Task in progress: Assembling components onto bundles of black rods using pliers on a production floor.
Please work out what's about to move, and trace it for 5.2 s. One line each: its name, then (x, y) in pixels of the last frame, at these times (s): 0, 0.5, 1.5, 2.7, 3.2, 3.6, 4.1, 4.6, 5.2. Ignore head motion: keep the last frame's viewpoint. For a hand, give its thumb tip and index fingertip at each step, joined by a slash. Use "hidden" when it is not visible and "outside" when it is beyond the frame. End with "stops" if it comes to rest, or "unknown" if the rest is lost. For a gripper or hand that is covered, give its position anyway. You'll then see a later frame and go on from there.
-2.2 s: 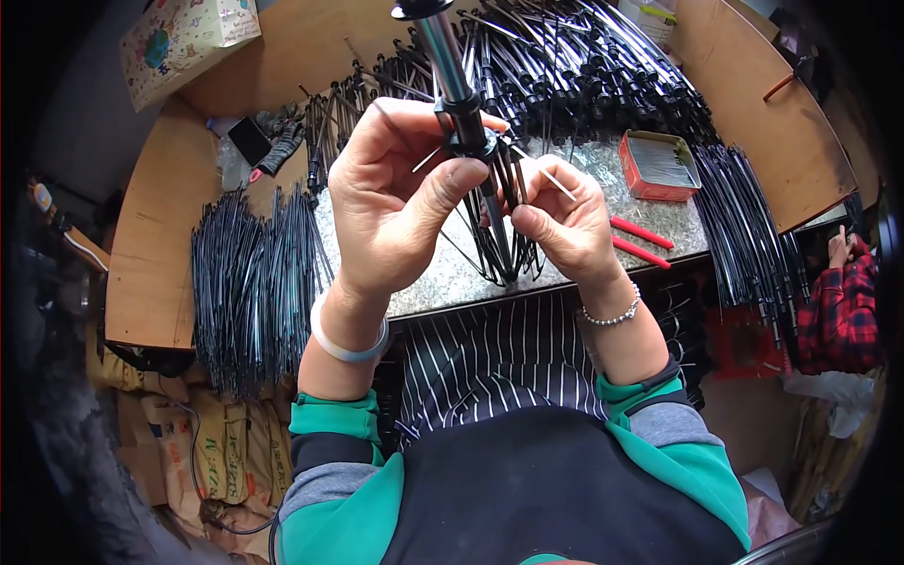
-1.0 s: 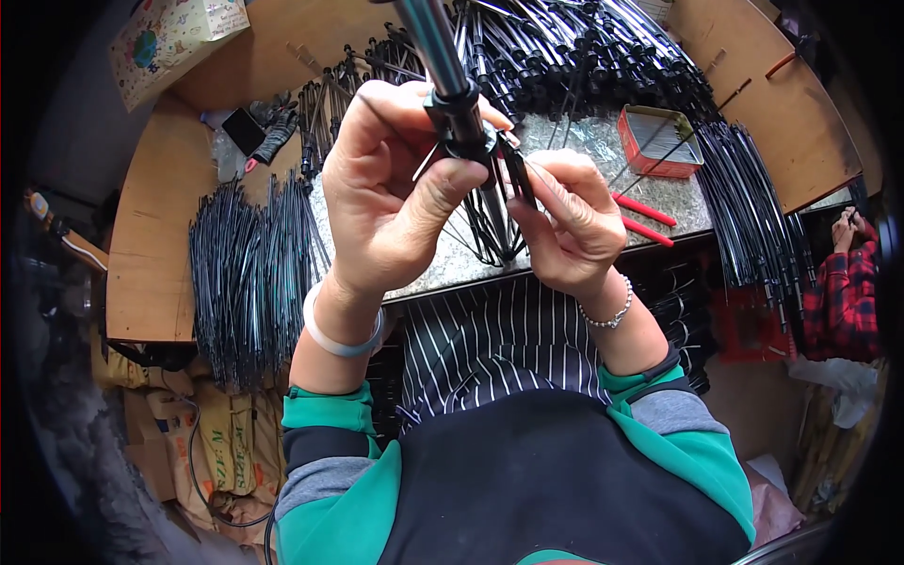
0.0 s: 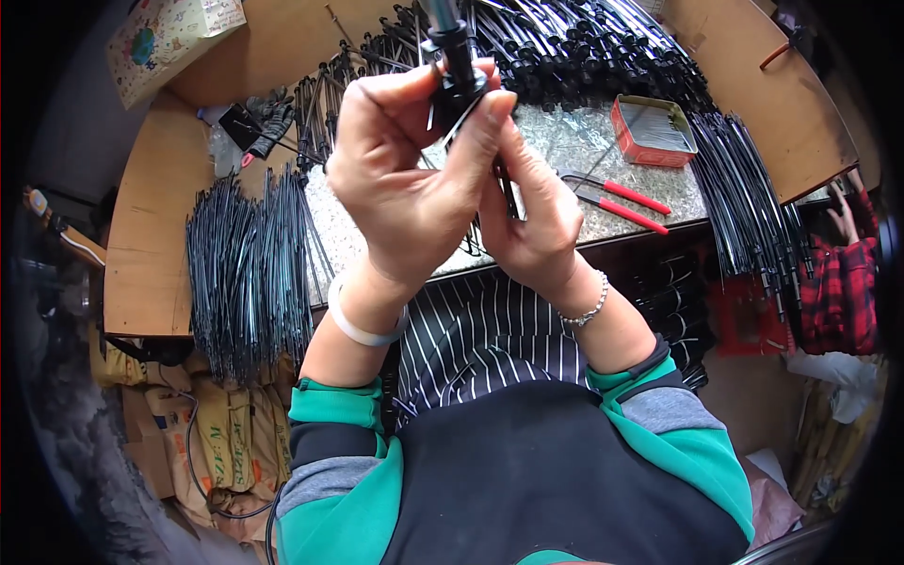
black umbrella shaft with ribs: (466, 113) (506, 141) (512, 124) (437, 238) (476, 298) (426, 280) (402, 264) (406, 267) (404, 282)
red-handled pliers: (605, 195) (605, 195) (605, 195) (605, 195) (605, 195) (605, 195) (507, 274) (467, 288) (454, 307)
left hand: (509, 118)/(448, 68) (484, 152)/(372, 23) (524, 127)/(503, 44) (495, 247)/(507, 240) (511, 304)/(505, 249) (463, 266)/(473, 246) (427, 251)/(434, 228) (429, 260)/(433, 236) (430, 276)/(440, 254)
right hand: (482, 167)/(497, 114) (520, 186)/(495, 133) (519, 190)/(524, 170) (491, 321)/(482, 275) (489, 306)/(495, 284) (555, 230)/(569, 224) (556, 300)/(558, 279) (530, 306)/(533, 283) (516, 337)/(511, 296)

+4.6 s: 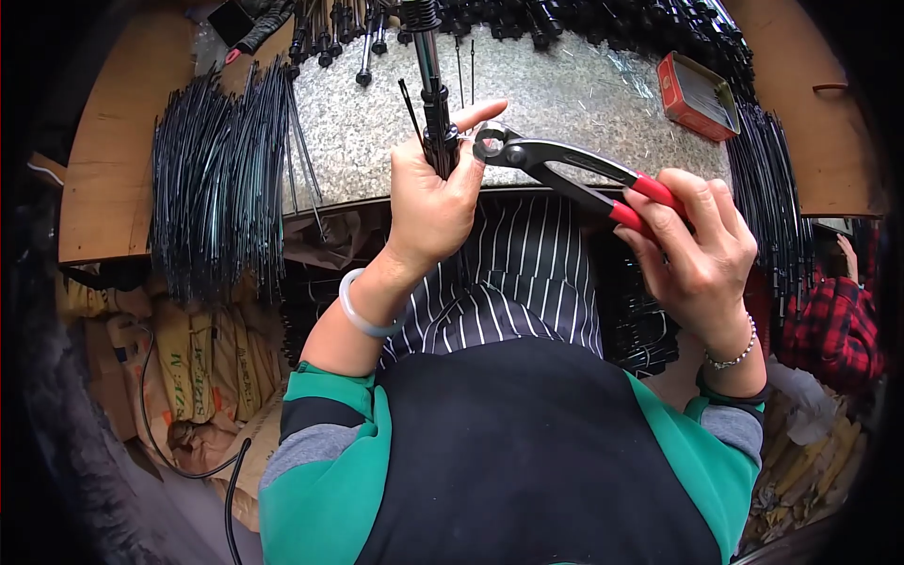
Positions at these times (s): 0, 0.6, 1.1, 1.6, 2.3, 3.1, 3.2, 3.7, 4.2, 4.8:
black umbrella shaft with ribs: (441, 144) (438, 164) (446, 170) (440, 161) (448, 162) (459, 162) (460, 162) (472, 170) (644, 276) (823, 316)
red-handled pliers: (586, 177) (559, 212) (553, 231) (539, 206) (539, 251) (542, 220) (543, 216) (561, 209) (619, 119) (619, 119)
left hand: (483, 137)/(490, 106) (484, 160)/(504, 129) (496, 162)/(513, 124) (488, 153)/(500, 122) (511, 166)/(516, 116) (504, 161)/(525, 129) (505, 160)/(523, 130) (495, 167)/(521, 127) (640, 276)/(718, 226) (416, 251)/(417, 244)
right hand: (630, 232)/(649, 200) (583, 273)/(594, 213) (592, 295)/(586, 263) (585, 256)/(568, 188) (559, 337)/(555, 311) (589, 266)/(572, 202) (590, 262)/(568, 204) (601, 243)/(606, 233) (638, 229)/(615, 202) (827, 313)/(845, 287)

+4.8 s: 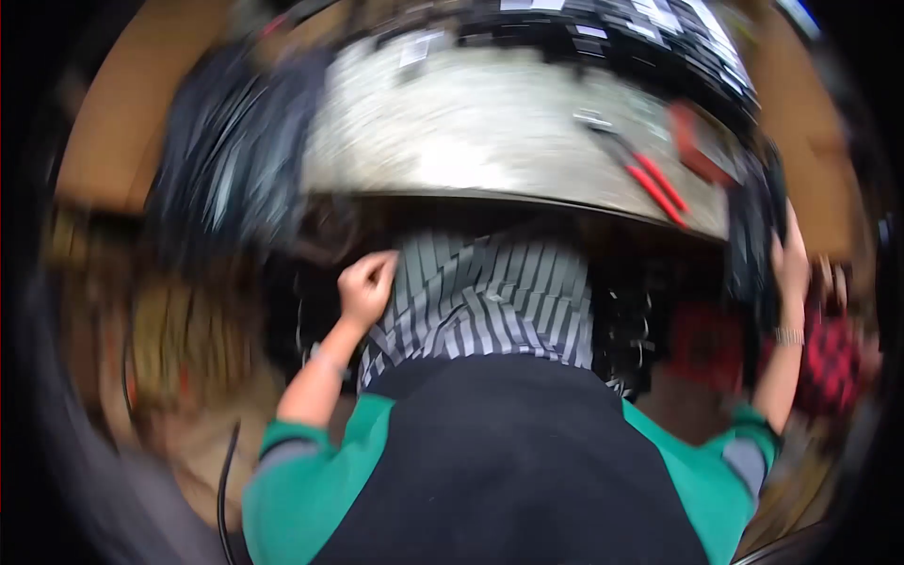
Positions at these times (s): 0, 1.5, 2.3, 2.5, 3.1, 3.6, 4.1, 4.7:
white plastic strap: hidden (232, 365) (807, 157) (812, 175) (833, 268) (787, 154) (781, 146) (763, 134)
bundle of black umbrella frames: (749, 233) (749, 233) (749, 233) (749, 233) (749, 233) (749, 233) (784, 173) (766, 159)
left hand: (391, 260)/(391, 255) (274, 394)/(265, 383) unknown
right hand: (777, 229)/(786, 202) (311, 373)/(291, 355) (715, 190)/(695, 193) (702, 213)/(689, 230) (836, 220)/(835, 211) (786, 151)/(781, 151) (788, 139)/(776, 152) (769, 131)/(756, 141)

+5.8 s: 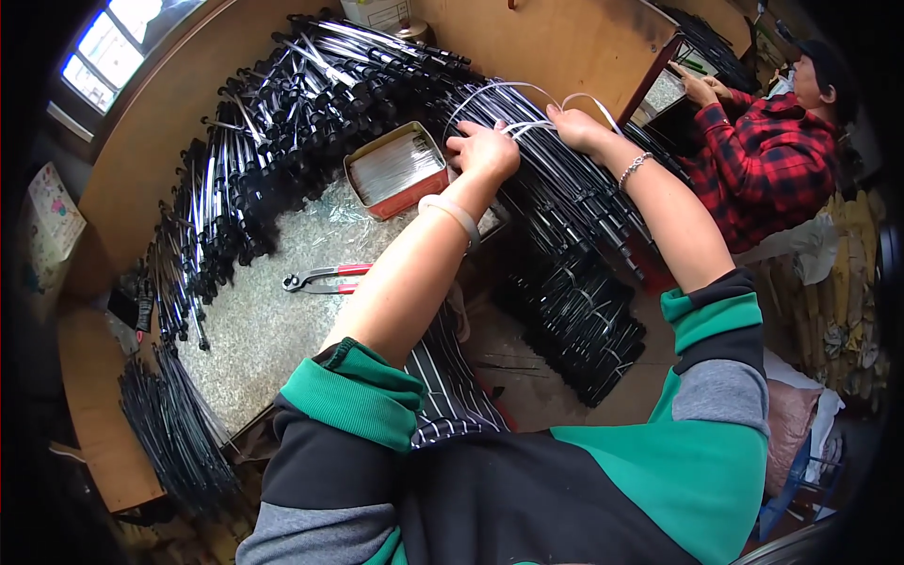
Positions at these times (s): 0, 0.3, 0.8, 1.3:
white plastic strap: (530, 124) (518, 125) (435, 220) (106, 432)
bundle of black umbrella frames: (551, 177) (533, 172) (521, 232) (142, 319)
left hand: (501, 125)/(455, 132) (470, 118)/(446, 148) (330, 235)/(355, 219) (79, 459)/(61, 424)
right hand: (546, 106)/(550, 126) (534, 108)/(533, 133) (476, 187)/(457, 218) (98, 381)/(87, 358)

